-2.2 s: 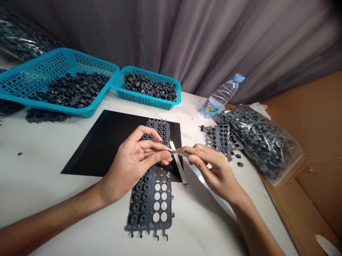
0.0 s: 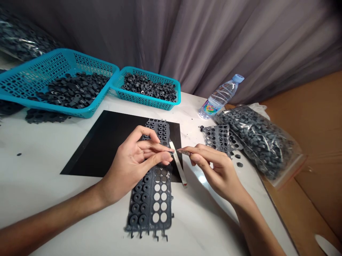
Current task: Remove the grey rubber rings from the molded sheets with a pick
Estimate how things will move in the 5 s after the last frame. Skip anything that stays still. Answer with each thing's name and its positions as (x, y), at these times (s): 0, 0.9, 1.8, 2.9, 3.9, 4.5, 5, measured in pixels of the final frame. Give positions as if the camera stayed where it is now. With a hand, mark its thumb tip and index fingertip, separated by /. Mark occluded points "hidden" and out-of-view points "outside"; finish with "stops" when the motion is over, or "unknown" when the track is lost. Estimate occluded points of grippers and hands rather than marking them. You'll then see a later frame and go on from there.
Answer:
pink-handled thread snips: (188, 153) (186, 148) (192, 141) (193, 145) stops
grey rubber ring: (172, 154) (175, 166) (175, 162) (176, 158) hidden hidden hidden
left hand: (170, 152)/(155, 143) (176, 164)/(160, 152) (177, 163)/(162, 152) (177, 159)/(174, 155) (151, 127)/(153, 128) (129, 107)/(157, 121) (112, 99)/(151, 108)
right hand: (193, 155)/(180, 152) (177, 152)/(178, 143) (191, 144)/(189, 141) (181, 161)/(179, 153) (234, 138)/(233, 138) (195, 140)/(193, 132) (135, 149)/(135, 120)

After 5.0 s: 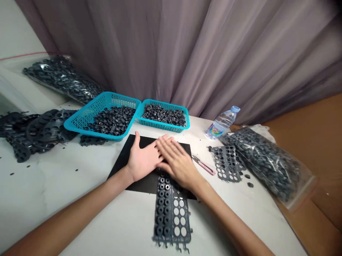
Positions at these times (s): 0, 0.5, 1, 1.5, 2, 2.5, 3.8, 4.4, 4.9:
white pick tool: (192, 181) (192, 181) (192, 181) (192, 181) (192, 181) (194, 176) (194, 163) (214, 153) (203, 158)
left hand: (145, 131)/(169, 135) (147, 136)/(173, 140) (149, 137)/(177, 145) (148, 135)/(176, 143) (163, 144)/(165, 145) (171, 166)/(172, 159) (175, 164)/(180, 160) (176, 162)/(176, 161) (174, 164)/(176, 160)
right hand: (159, 168)/(158, 145) (147, 184)/(147, 154) (158, 169)/(158, 147) (157, 173)/(156, 149) (188, 150)/(187, 149) (187, 170)/(187, 154) (195, 158)/(186, 149) (198, 151)/(193, 159) (187, 157)/(184, 156)

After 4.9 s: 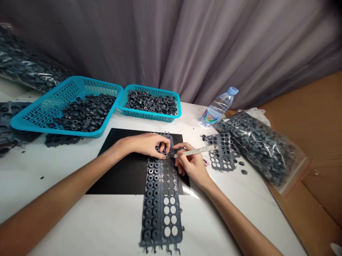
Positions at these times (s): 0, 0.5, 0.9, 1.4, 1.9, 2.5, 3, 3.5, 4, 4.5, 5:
white pick tool: (196, 151) (194, 154) (194, 157) (195, 158) (194, 158) (193, 158) (194, 158) (193, 158) (193, 159) (192, 161) (194, 162)
right hand: (178, 150)/(175, 148) (174, 153)/(172, 157) (172, 155)/(173, 153) (173, 154)/(173, 156) (172, 155)/(172, 157) stops

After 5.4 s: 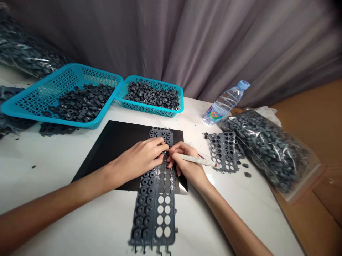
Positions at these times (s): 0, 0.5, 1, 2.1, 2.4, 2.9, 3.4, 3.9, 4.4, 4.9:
white pick tool: (193, 159) (193, 159) (193, 161) (203, 161) (197, 161) (195, 163) (194, 163) (193, 164) (188, 171) (194, 167)
grey rubber ring: (167, 153) (167, 153) (167, 153) (167, 153) (167, 153) (167, 153) (167, 153) (167, 153) (164, 149) (161, 145)
left hand: (163, 153)/(167, 152) (163, 153)/(167, 151) (164, 153)/(167, 152) (164, 154)/(166, 151) (163, 153)/(167, 152) (161, 154)/(167, 151) (162, 154)/(167, 151) (160, 154)/(167, 151) (159, 154)/(165, 154) (160, 143)/(162, 141)
right hand: (171, 152)/(171, 152) (171, 153)/(172, 152) (171, 155)/(172, 154) (177, 151)/(177, 152) (175, 156)/(173, 154) (171, 156)/(170, 155) (171, 155)/(170, 153) (171, 156)/(171, 156) (167, 156)/(170, 160) (172, 155)/(172, 156)

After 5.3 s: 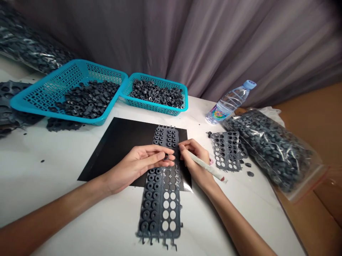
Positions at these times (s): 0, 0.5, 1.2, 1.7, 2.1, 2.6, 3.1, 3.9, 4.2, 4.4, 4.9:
white pick tool: (204, 165) (202, 167) (201, 164) (200, 162) (202, 160) (202, 157) (211, 158) (205, 149) (203, 148) stops
left hand: (165, 153)/(174, 152) (167, 155)/(177, 154) (90, 93)/(85, 77) (157, 146)/(162, 137) (161, 154)/(167, 139) (174, 147)/(176, 145) (179, 149)/(179, 145) (173, 147)/(174, 143) stops
right hand: (182, 146)/(181, 149) (180, 147)/(179, 150) (179, 144)/(178, 148) (180, 144)/(178, 145) (182, 144)/(180, 145) (184, 141)/(182, 144) (188, 142)/(188, 145) (184, 145)/(183, 144) (183, 140)/(181, 142) (182, 144)/(180, 145) (182, 147)/(181, 145)

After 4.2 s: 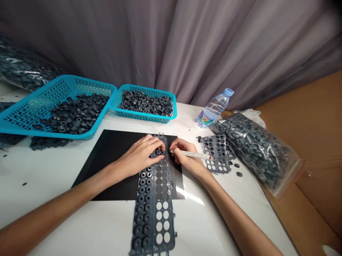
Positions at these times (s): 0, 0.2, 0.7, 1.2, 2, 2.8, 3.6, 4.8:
white pick tool: (192, 154) (194, 157) (192, 157) (193, 157) (189, 159) (190, 158) (197, 159) (190, 163)
left hand: (165, 156)/(163, 153) (165, 155)/(164, 153) (164, 155)/(165, 153) (164, 155)/(165, 153) (166, 154)/(166, 154) (165, 147)/(166, 148) (165, 155)/(169, 153) (160, 153)/(161, 152)
right hand: (174, 148)/(172, 150) (173, 152)/(171, 153) (173, 155)/(171, 153) (173, 157)/(171, 153) (171, 156)/(172, 157) (171, 156)/(172, 156) (177, 145)/(174, 149) (168, 158)/(168, 156)

